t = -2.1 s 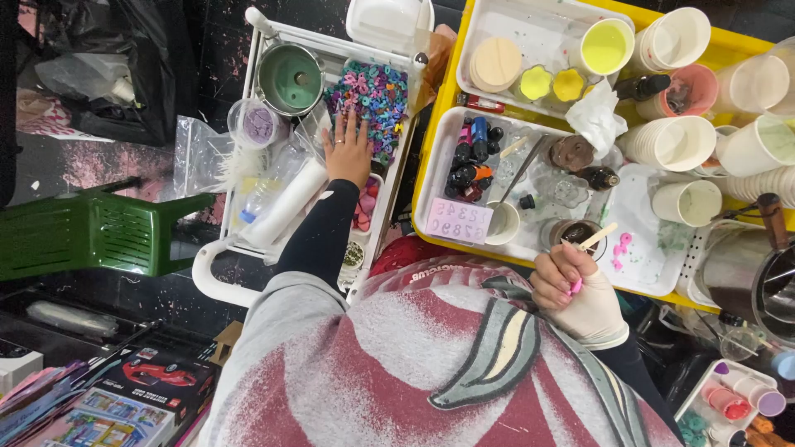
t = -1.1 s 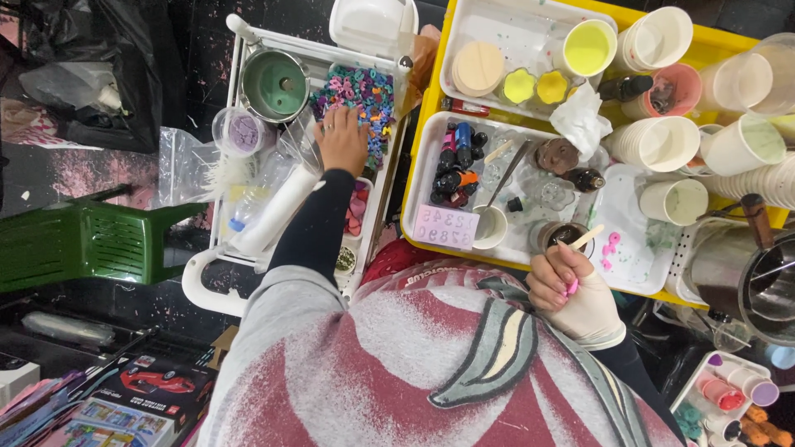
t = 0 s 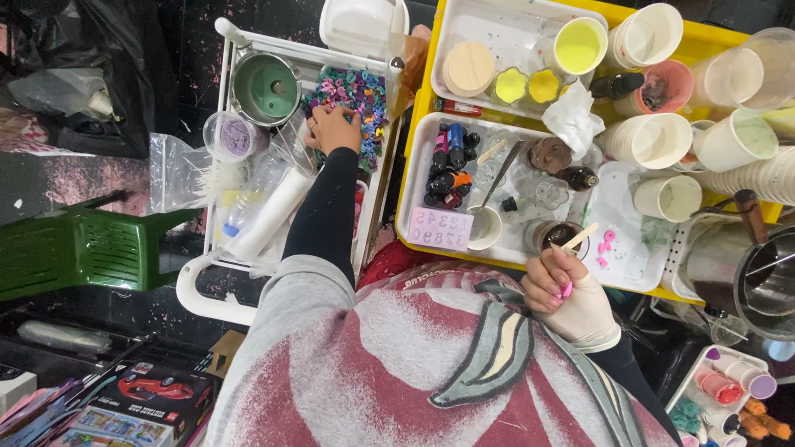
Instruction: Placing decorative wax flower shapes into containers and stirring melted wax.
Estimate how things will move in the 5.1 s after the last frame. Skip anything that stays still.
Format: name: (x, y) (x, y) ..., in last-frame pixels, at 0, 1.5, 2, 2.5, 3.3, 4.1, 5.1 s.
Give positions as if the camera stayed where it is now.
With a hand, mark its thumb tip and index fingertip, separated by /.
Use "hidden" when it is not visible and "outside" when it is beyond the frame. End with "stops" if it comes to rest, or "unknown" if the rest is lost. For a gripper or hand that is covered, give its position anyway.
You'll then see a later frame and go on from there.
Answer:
bunch of small pink wax shapes: (565, 291) (554, 282) (559, 281) (546, 284) (535, 283) (508, 269) (517, 265)
left hand: (358, 120)/(352, 117) (367, 130)/(365, 124) (332, 138)/(330, 135) (328, 158)/(330, 154) (321, 129)/(317, 131) (360, 142)/(365, 133) (369, 135)/(374, 119)
right hand: (561, 248)/(569, 283) (546, 237)/(555, 270) (552, 237)/(561, 270) (539, 241)/(548, 274) (526, 242)/(537, 274) (497, 230)/(508, 260) (509, 224)/(517, 254)

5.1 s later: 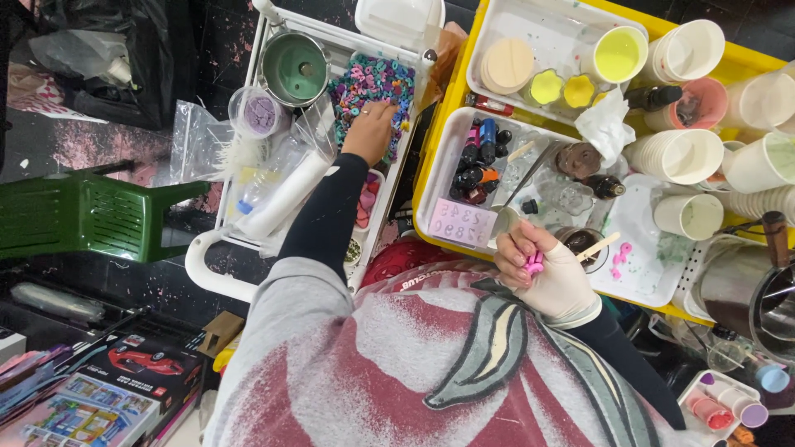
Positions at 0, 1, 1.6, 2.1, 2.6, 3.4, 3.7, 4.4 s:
bunch of small pink wax shapes: (534, 264) (539, 264) (541, 263) (539, 264) (536, 268) (513, 266) (533, 269) (535, 258)
left hand: (388, 126)/(394, 110) (386, 131)/(389, 118) (370, 154)/(376, 146) (382, 141)/(383, 134) (355, 108)/(360, 103) (487, 260)/(484, 248) (379, 126)/(378, 121) (372, 154)/(373, 144)
right hand: (530, 223)/(536, 254) (534, 223)/(540, 253) (537, 221)/(544, 254) (535, 223)/(541, 256) (532, 226)/(538, 260) (508, 231)/(511, 255) (527, 232)/(531, 260) (528, 221)/(533, 248)

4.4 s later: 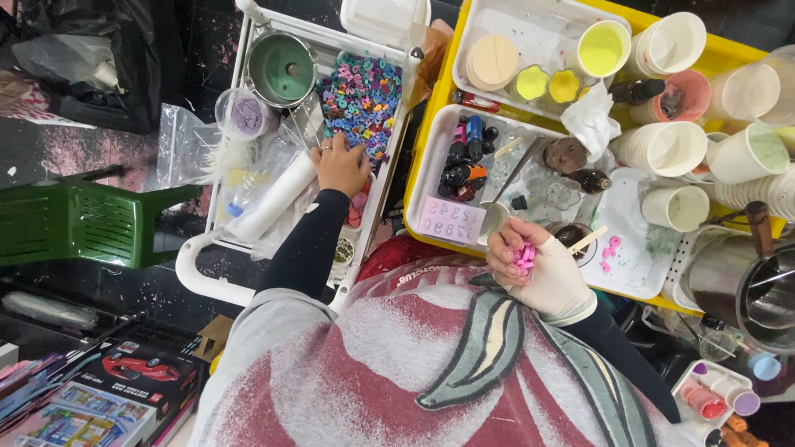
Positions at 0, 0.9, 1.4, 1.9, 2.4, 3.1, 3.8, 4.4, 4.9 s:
bunch of small pink wax shapes: (524, 258) (523, 262) (525, 263) (526, 262) (526, 263) (513, 259) (520, 246) (546, 259) (534, 254)
small pink wax piece: hidden hidden hidden hidden (350, 121) (389, 125) hidden hidden hidden
left hand: (364, 156)/(365, 147) (380, 147)/(379, 134) (381, 143)/(375, 137) (350, 107)/(350, 108) (344, 118)/(346, 113) (388, 127)/(370, 98) (366, 141)/(369, 135) (378, 144)/(380, 131) (349, 142)/(348, 136)
right hand: (517, 221)/(522, 248) (516, 226)/(523, 252) (519, 228)/(524, 252) (519, 227)/(525, 253) (519, 227)/(524, 254) (511, 221)/(507, 242) (526, 204)/(520, 231) (546, 214)/(551, 249) (532, 211)/(538, 244)

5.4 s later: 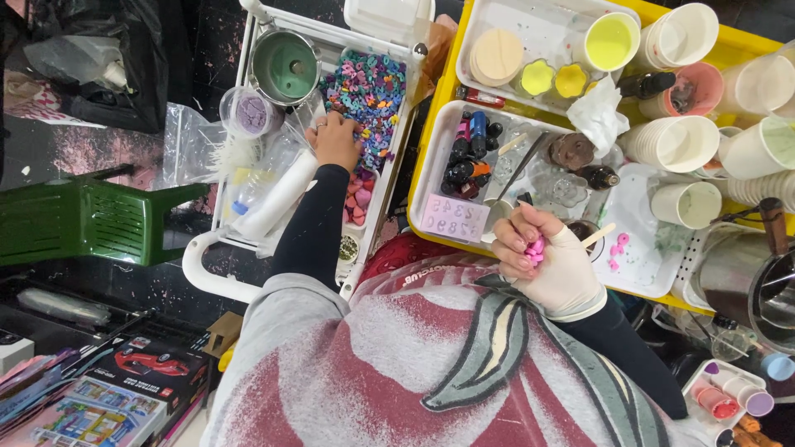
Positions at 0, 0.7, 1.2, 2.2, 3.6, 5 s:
left hand: (360, 146)/(358, 131) (355, 137)/(363, 137) (351, 140)/(362, 142) (359, 126)/(357, 125) (363, 123)/(358, 125) (364, 145)/(374, 144)

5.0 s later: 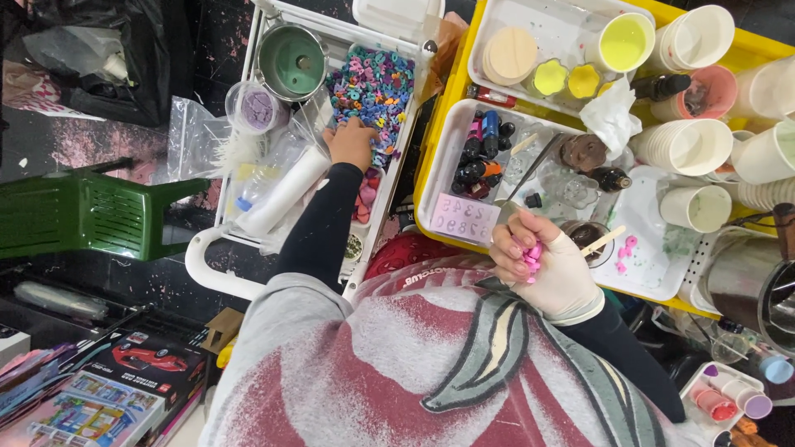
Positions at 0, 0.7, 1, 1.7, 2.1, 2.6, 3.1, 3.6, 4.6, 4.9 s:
bunch of small pink wax shapes: (533, 258) (525, 258) (527, 260) (526, 261) (524, 262) (526, 263) (524, 263) (534, 255) (593, 297) (618, 298)
left hand: (367, 143)/(377, 143) (368, 142)/(374, 130) (365, 142)/(372, 130) (368, 137)/(367, 133) (363, 143)/(367, 131) (371, 130)/(366, 131) (367, 111)/(362, 112) (369, 115)/(355, 101) (638, 294)/(660, 282) (658, 292)/(671, 281)
right hand: (528, 212)/(535, 245) (520, 216)/(529, 246) (523, 216)/(531, 248) (522, 216)/(530, 249) (520, 218)/(528, 248) (521, 219)/(529, 251) (519, 220)/(526, 249) (541, 213)/(532, 236) (610, 239)/(588, 236) (642, 242)/(612, 246)

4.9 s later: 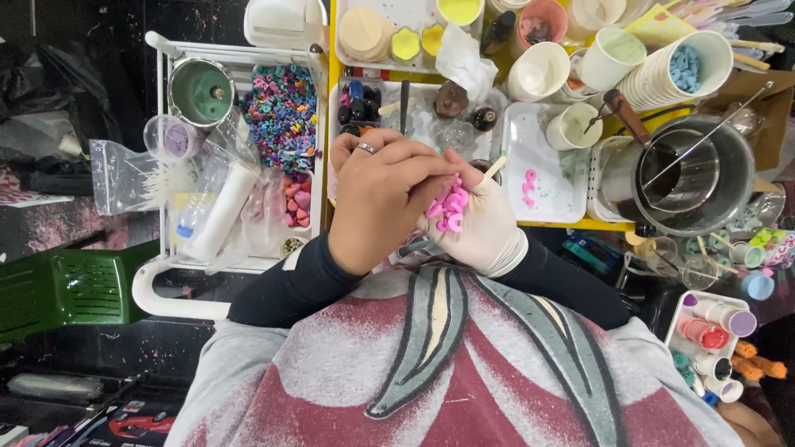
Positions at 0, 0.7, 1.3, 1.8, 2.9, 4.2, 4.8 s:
bunch of small pink wax shapes: (450, 206) (403, 226) (287, 242) (271, 168) hidden hidden hidden
small pink wax flower shape: hidden (351, 175) (210, 231) (219, 230) (172, 201) (541, 202) (522, 211)
left hand: (445, 180)/(446, 166) (337, 171)/(356, 145) (184, 214)/(193, 206) (193, 216)/(199, 209) (167, 204)/(146, 168) (526, 214)/(529, 212) (514, 224)/(520, 225)
right hand: (456, 152)/(422, 159) (385, 185)/(397, 212) (265, 214)/(271, 227) (270, 138)/(267, 153) (202, 153)/(192, 137) (559, 209)/(544, 214) (566, 198)/(534, 191)

